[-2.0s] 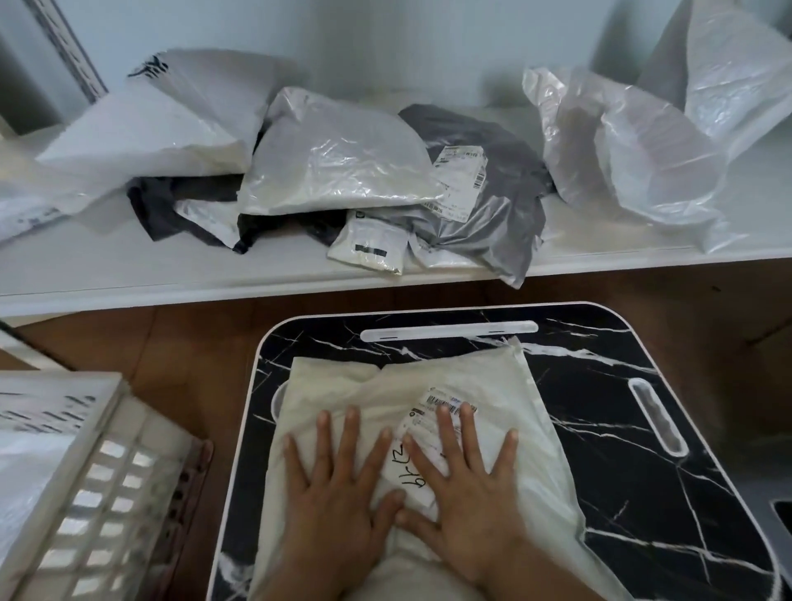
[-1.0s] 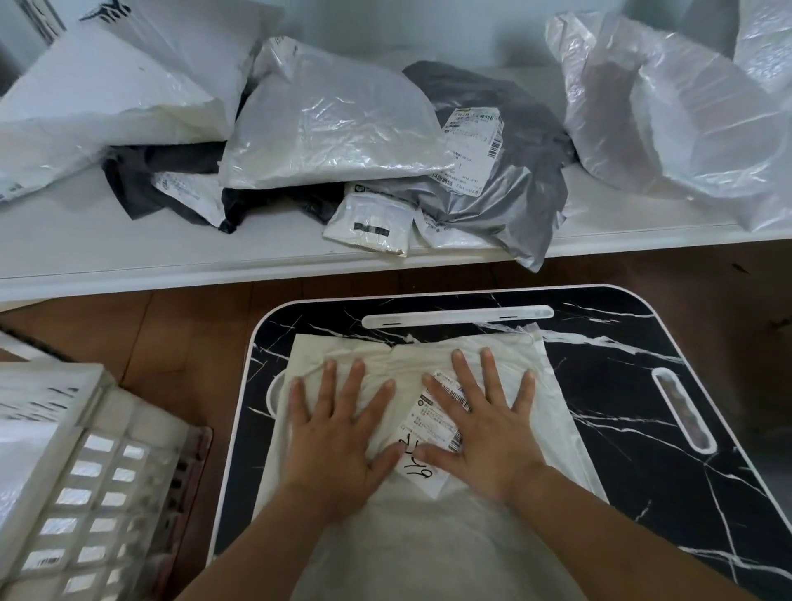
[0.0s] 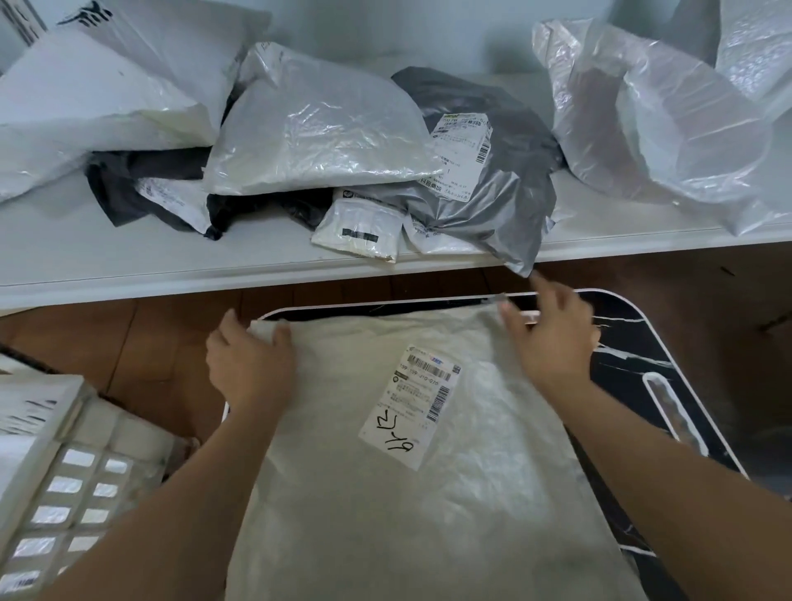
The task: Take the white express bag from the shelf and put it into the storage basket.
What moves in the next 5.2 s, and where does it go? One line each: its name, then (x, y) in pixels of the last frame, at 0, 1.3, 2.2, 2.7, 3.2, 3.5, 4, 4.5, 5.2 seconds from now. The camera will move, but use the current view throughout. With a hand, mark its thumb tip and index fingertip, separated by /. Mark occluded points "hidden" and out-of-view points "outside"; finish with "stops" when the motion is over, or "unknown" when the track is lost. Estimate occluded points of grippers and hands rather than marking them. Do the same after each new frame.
large white mailer with handwritten label: (415, 459) (388, 466) (261, 446) outside outside outside outside outside outside
left hand: (278, 319)/(238, 313) outside/(332, 499) outside outside outside outside outside outside (463, 269)/(426, 198)
right hand: (504, 297)/(534, 271) outside/(515, 481) (411, 522)/(439, 548) outside outside outside outside (80, 475)/(120, 397) (661, 265)/(670, 207)

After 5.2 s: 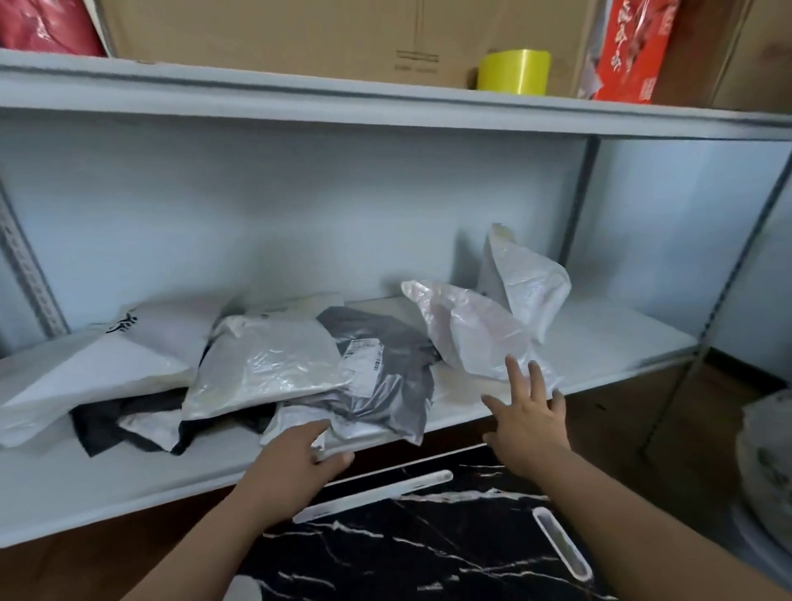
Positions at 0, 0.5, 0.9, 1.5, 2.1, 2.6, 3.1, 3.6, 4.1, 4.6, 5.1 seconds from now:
translucent pinkish-white mailer: (473, 332) (474, 356) (361, 550) outside outside outside outside outside stops
left hand: (355, 450)/(334, 408) (409, 444)/(374, 419) (303, 531)/(324, 531) outside outside (191, 582)/outside outside outside/(339, 595) stops
right hand: (480, 425)/(478, 389) (467, 430)/(463, 407) (423, 541)/(408, 523) outside (477, 556)/outside (476, 490)/(471, 507) outside/(364, 582) outside/(366, 578) outside/(362, 582) outside/(349, 593) outside/(375, 538)

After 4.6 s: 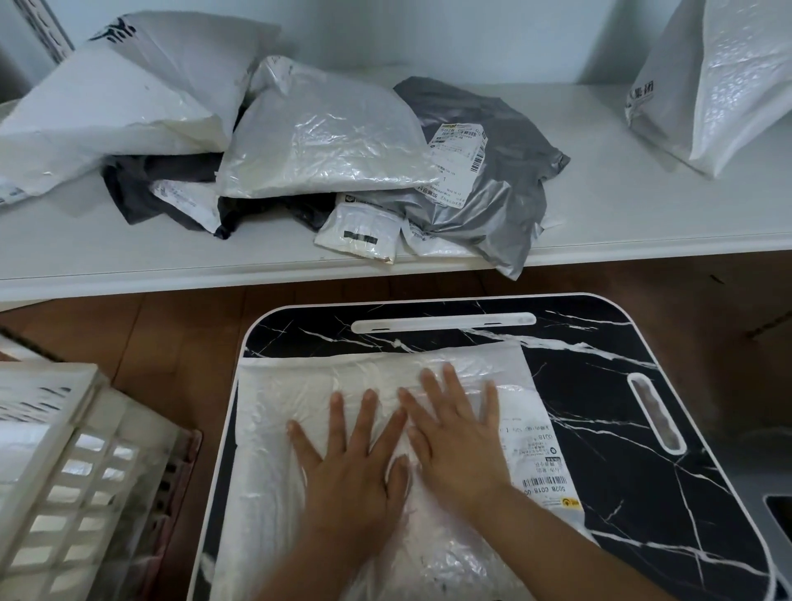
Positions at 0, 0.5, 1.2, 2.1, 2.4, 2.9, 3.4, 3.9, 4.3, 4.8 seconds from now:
translucent pinkish-white mailer: (396, 477) (399, 472) (408, 495) (410, 490) (400, 473) (400, 471) (404, 493) (369, 547) (29, 368) outside
left hand: (400, 459)/(395, 414) (403, 458)/(396, 412) (388, 550)/(371, 498) (384, 474)/(367, 414) (387, 453)/(367, 394) (382, 450)/(360, 401) (331, 495)/(273, 445) (310, 589)/(227, 439) outside outside
right hand: (410, 429)/(405, 407) (427, 424)/(440, 366) (398, 553)/(410, 489) (453, 466)/(464, 413) (404, 451)/(413, 409) (398, 454)/(404, 406) (519, 480)/(564, 453) (488, 452)/(479, 399) (12, 293)/(12, 209) outside

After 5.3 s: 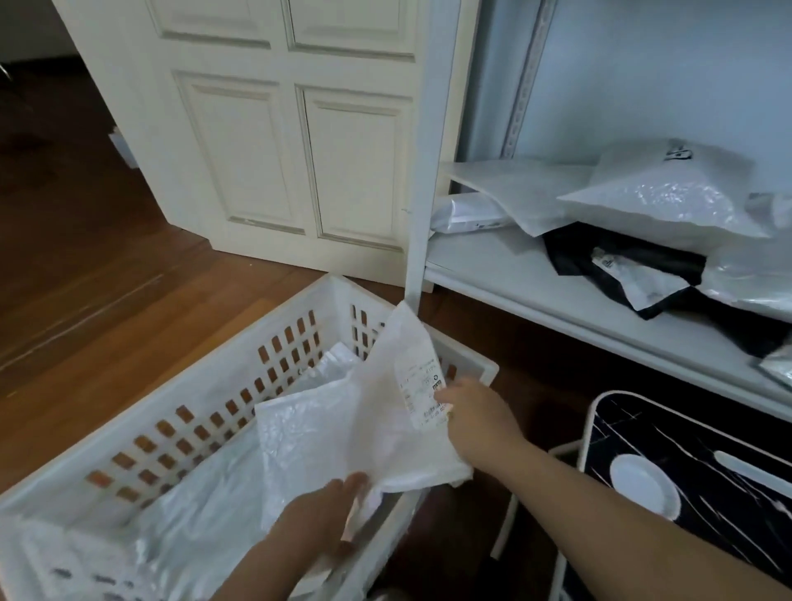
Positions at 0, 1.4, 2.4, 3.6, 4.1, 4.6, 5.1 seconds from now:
translucent pinkish-white mailer: (359, 427) (312, 440) hidden hidden hidden hidden (362, 398)
left hand: (355, 526)/(366, 472) (270, 526)/(247, 524) outside outside outside outside outside
right hand: (447, 404)/(432, 384) (402, 415)/(413, 386) outside outside outside unknown

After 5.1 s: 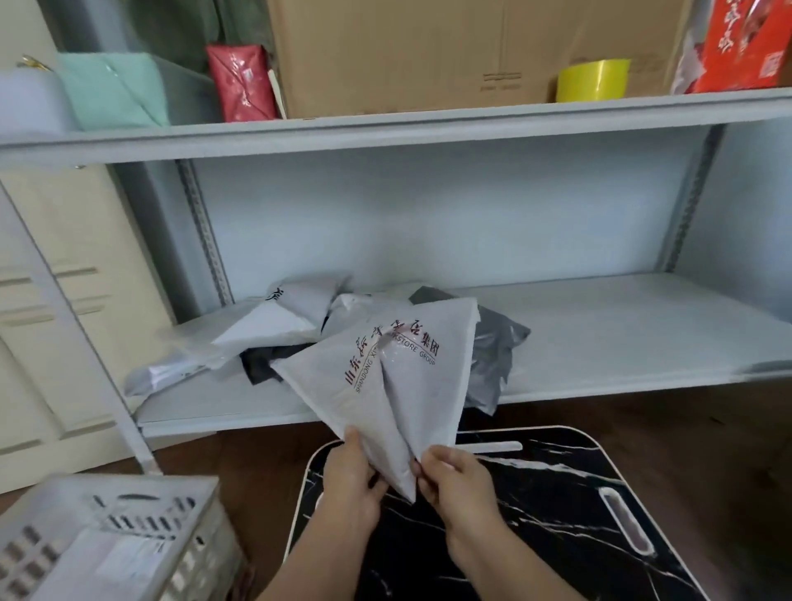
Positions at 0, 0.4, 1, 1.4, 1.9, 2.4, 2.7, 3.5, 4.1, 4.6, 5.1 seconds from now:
white bubble mailer with red lettering: (394, 378) (411, 462) (398, 532) (393, 506) (397, 483) (403, 514) (404, 511) (403, 503) (407, 494) (417, 509) (425, 526)
left hand: (354, 427)/(373, 432) (295, 464)/(305, 482) (294, 523)/(289, 539) (315, 476)/(311, 487) (366, 472)/(330, 458) (410, 545)/(404, 512) (411, 550)/(405, 510) (412, 551)/(405, 519) (413, 550)/(405, 516) (426, 575)/(412, 532) outside/(405, 550)
right hand: (422, 460)/(422, 454) (555, 487)/(545, 469) (491, 471)/(509, 490) (486, 451)/(492, 465) (410, 486)/(425, 454) (419, 532)/(423, 507) (421, 545)/(425, 514) (422, 538)/(423, 512) (416, 537)/(425, 491) outside/(444, 525) outside/(470, 544)

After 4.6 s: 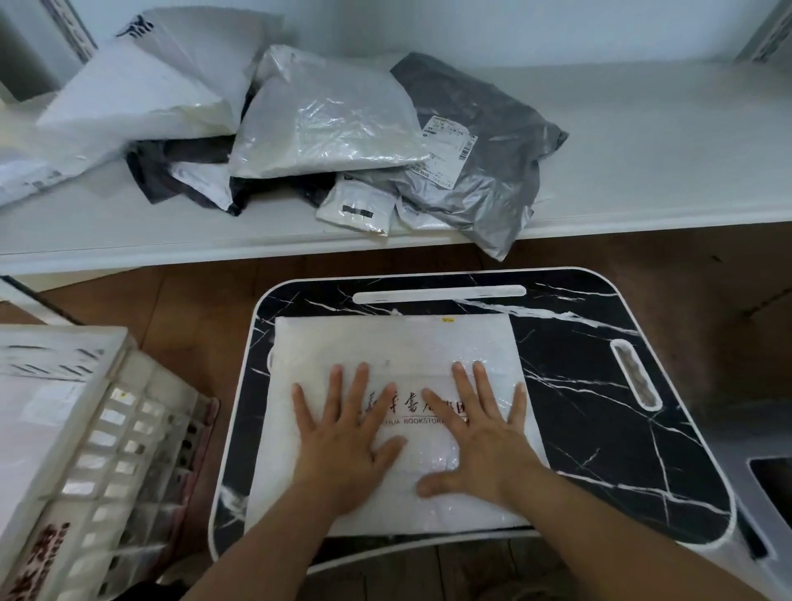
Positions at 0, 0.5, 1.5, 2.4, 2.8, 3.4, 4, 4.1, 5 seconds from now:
white bubble mailer with red lettering: (398, 419) (412, 457) (411, 455) hidden outside outside outside outside hidden
left hand: (400, 436)/(385, 388) (400, 497)/(377, 412) (346, 428)/(280, 376) outside outside outside outside outside (310, 177)/(305, 177)
right hand: (416, 491)/(425, 385) (452, 527)/(457, 408) (448, 527)/(443, 384) (46, 376)/(66, 360) outside/(7, 383) (2, 485)/(40, 430) (3, 464)/(47, 441) (17, 440)/(60, 429) (430, 255)/(448, 209)

